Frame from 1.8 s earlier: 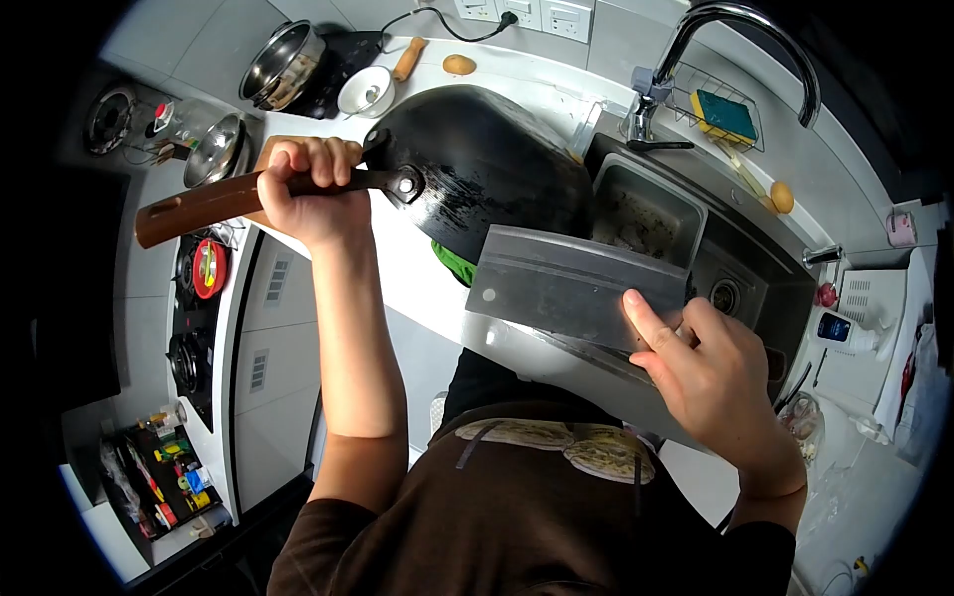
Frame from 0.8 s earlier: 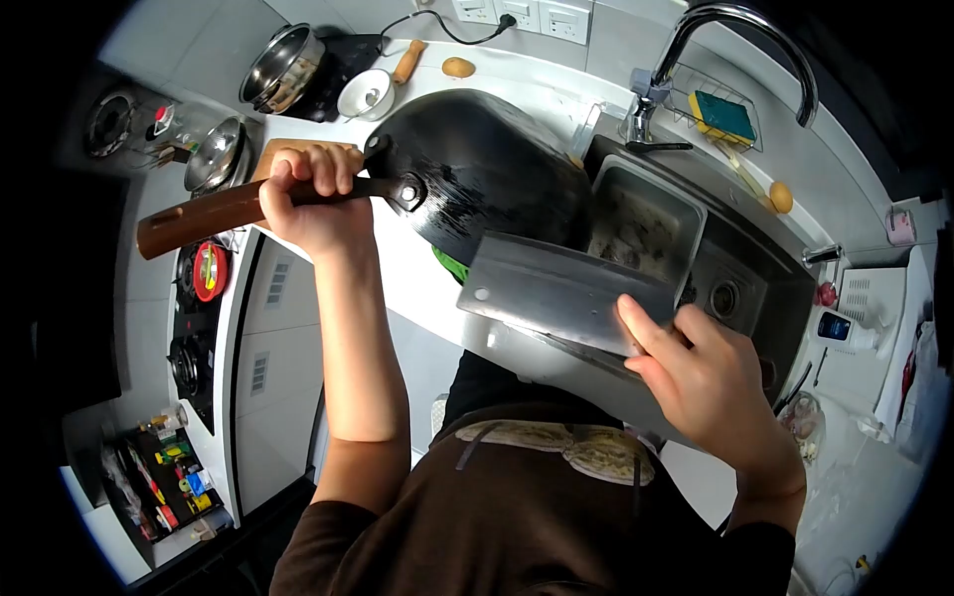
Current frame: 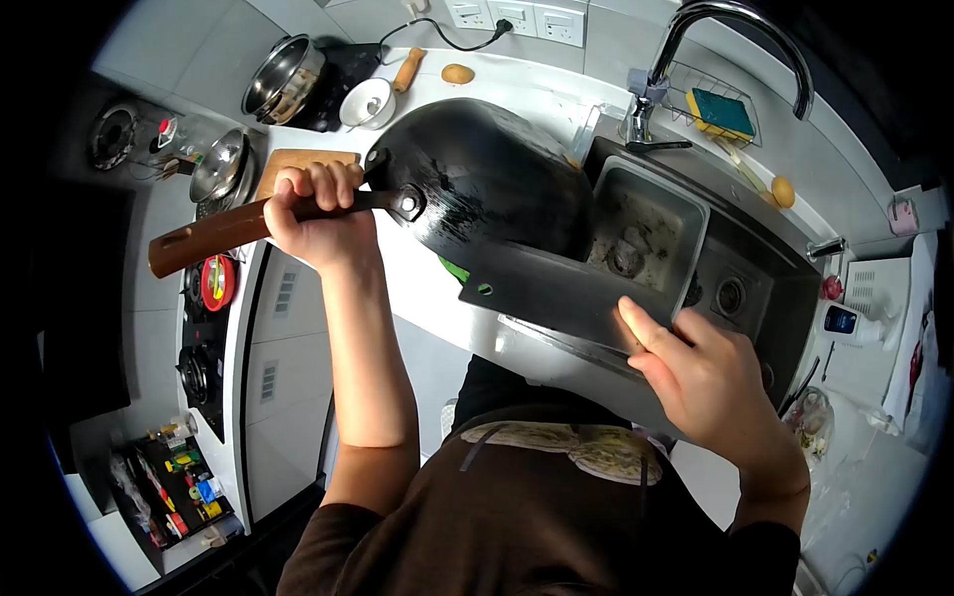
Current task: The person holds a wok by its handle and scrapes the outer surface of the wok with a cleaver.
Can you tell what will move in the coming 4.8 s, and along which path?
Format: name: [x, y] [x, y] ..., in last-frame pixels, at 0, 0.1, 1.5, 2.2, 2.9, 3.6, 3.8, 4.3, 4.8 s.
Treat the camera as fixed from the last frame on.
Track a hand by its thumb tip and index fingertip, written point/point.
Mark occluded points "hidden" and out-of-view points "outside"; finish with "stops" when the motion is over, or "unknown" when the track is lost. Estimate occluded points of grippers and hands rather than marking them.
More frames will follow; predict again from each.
steel cleaver: [568, 294] [566, 292] [585, 275] [594, 286] [599, 289] [601, 290] [603, 288] [604, 289] [595, 281]
right hand: [636, 365]/[634, 307] [636, 365]/[634, 307] [644, 328]/[661, 339] [654, 342]/[665, 348] [655, 346]/[652, 350] [657, 346]/[658, 351] stops

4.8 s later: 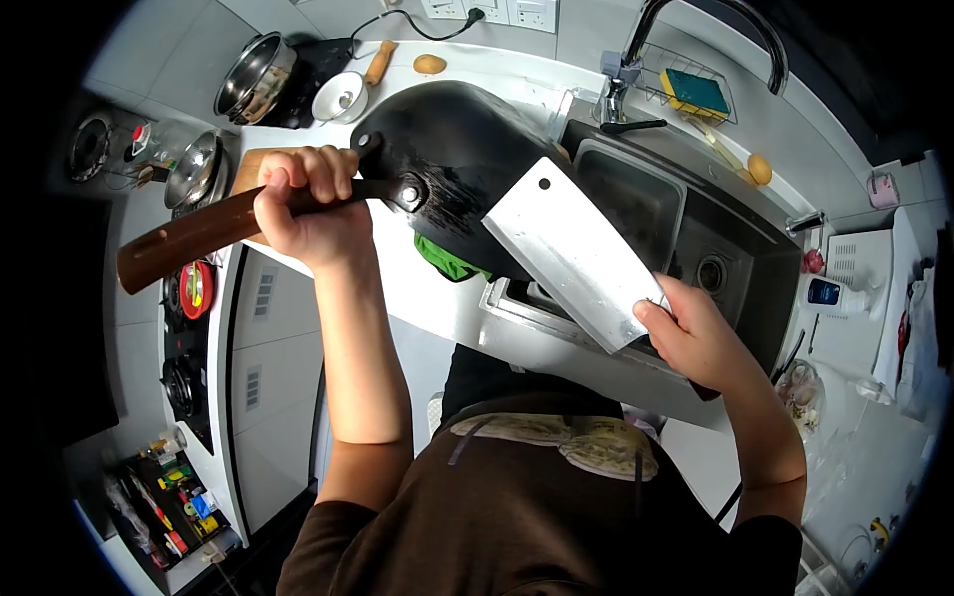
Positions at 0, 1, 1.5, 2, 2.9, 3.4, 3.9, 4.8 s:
steel cleaver: [577, 256] [580, 255] [592, 260] [643, 224] [554, 271] [560, 272] [572, 273] [563, 264]
left hand: [275, 179]/[299, 189] [268, 177]/[296, 181] [268, 180]/[298, 185] [262, 173]/[281, 179] [253, 184]/[272, 193] [257, 171]/[278, 181] [260, 155]/[280, 165] [272, 142]/[293, 155]
right hand: [645, 311]/[648, 319] [644, 304]/[641, 308] [649, 307]/[658, 315] [686, 292]/[691, 293] [633, 330]/[609, 283] [635, 338]/[615, 283] [644, 342]/[633, 292] [640, 339]/[628, 284]

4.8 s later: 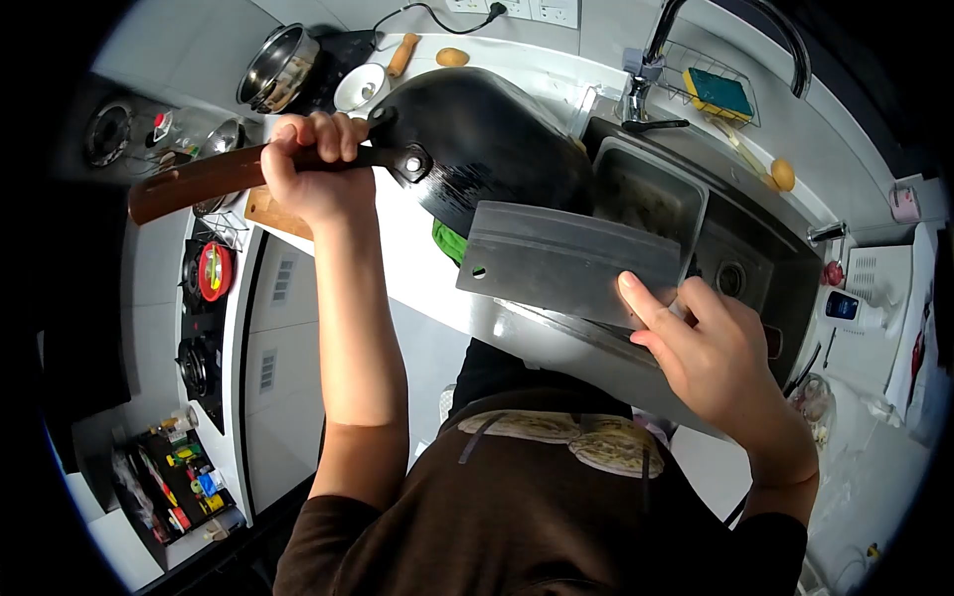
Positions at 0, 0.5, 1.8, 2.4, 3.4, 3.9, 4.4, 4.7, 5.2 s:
steel cleaver: [572, 262] [584, 271] [610, 286] [572, 261] [576, 265] [570, 265] [573, 275] [576, 278] [565, 266]
left hand: [285, 133]/[307, 146] [283, 135]/[303, 147] [280, 145]/[296, 154] [276, 143]/[299, 149] [277, 148]/[300, 151] [280, 147]/[301, 156] [278, 152]/[297, 161] [279, 149]/[298, 158] [281, 140]/[300, 152]
right hand: [648, 343]/[637, 286] [655, 349]/[647, 294] [673, 362]/[671, 307] [645, 339]/[639, 281] [647, 343]/[640, 283] [645, 349]/[636, 284] [644, 347]/[637, 285] [647, 351]/[639, 291] [641, 344]/[630, 282]

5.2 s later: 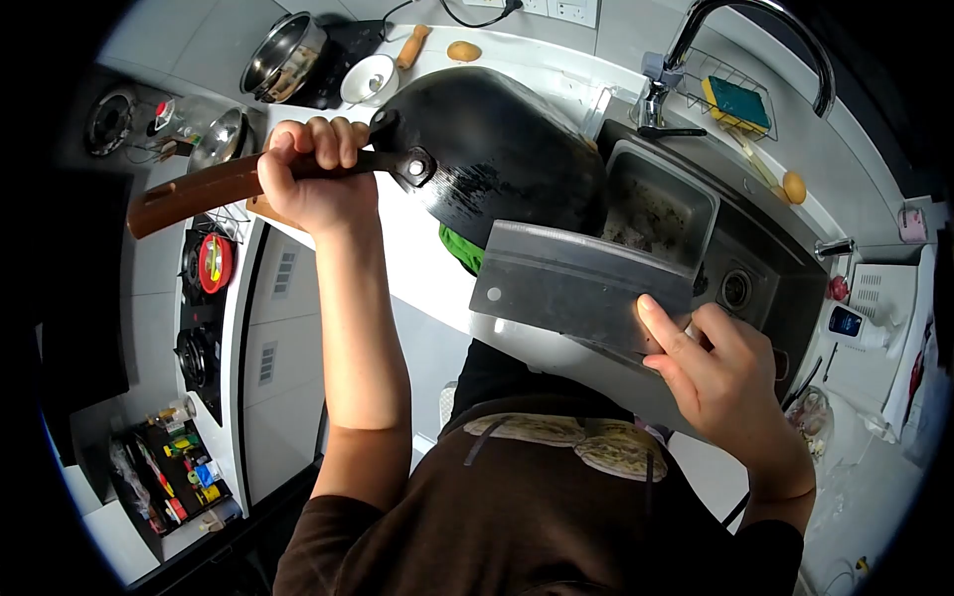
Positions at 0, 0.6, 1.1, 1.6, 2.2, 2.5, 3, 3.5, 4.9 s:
black wok with wooden handle: [477, 155] [483, 158] [489, 159] [500, 163] [485, 170] [476, 169] stops
steel cleaver: [584, 285] [585, 281] [591, 296] [575, 284] [595, 297] [596, 306] [585, 293] [583, 292] [569, 293]
left hand: [285, 141]/[305, 153] [288, 144]/[309, 155] [303, 139]/[323, 154] [312, 153]/[333, 169] [301, 169]/[323, 182] [293, 160]/[315, 176] [289, 160]/[312, 174] [291, 157]/[315, 171] [291, 178]/[312, 194]
right hand: [656, 366]/[650, 306] [657, 366]/[653, 303] [664, 379]/[661, 313] [654, 379]/[656, 312] [661, 384]/[664, 324] [657, 388]/[659, 327] [654, 381]/[649, 315] [656, 385]/[653, 315] [646, 391]/[648, 316]

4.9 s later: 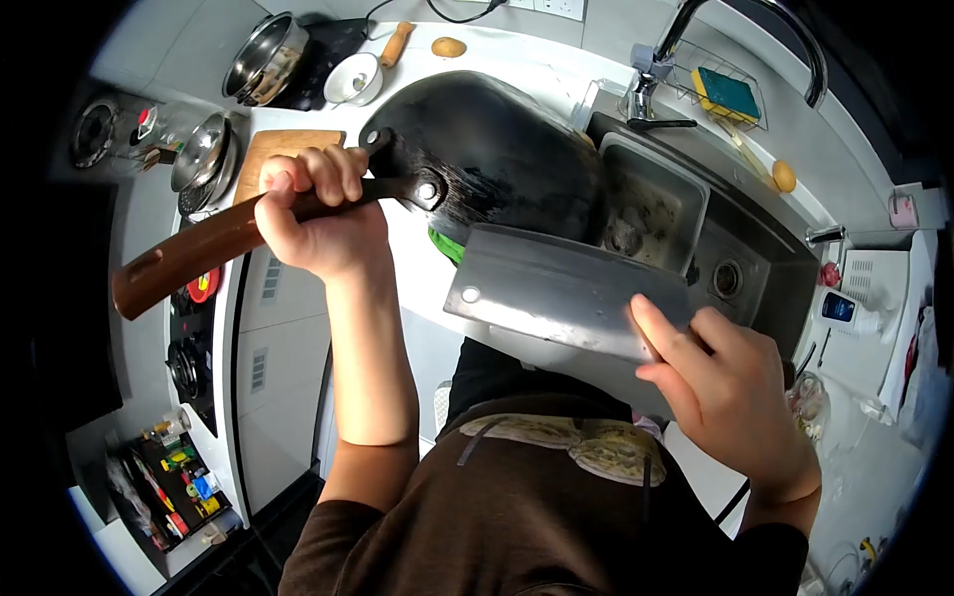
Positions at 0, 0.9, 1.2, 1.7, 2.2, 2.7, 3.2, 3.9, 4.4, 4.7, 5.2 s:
black wok with wooden handle: [473, 168] [476, 167] [475, 165] [478, 158] [481, 159] [475, 163] [477, 162] [480, 163] [482, 162] [484, 162] [493, 168]
steel cleaver: [571, 291] [591, 299] [595, 295] [597, 285] [589, 282] [594, 297] [590, 289] [583, 285] [564, 276] [557, 273] [684, 252]
left hand: [278, 181]/[301, 196] [280, 181]/[302, 197] [274, 179]/[302, 188] [280, 167]/[301, 180] [281, 170]/[303, 184] [272, 178]/[302, 187] [275, 176]/[298, 191] [282, 177]/[306, 192] [290, 185]/[310, 198] [292, 187]/[313, 199] [282, 154]/[305, 167]
right hand: [652, 386]/[652, 311] [665, 383]/[667, 313] [668, 376]/[670, 308] [673, 367]/[670, 297] [671, 370]/[668, 296] [672, 380]/[670, 308] [669, 376]/[670, 301] [662, 373]/[664, 301] [650, 373]/[653, 299] [648, 369]/[651, 297] [710, 338]/[716, 299]

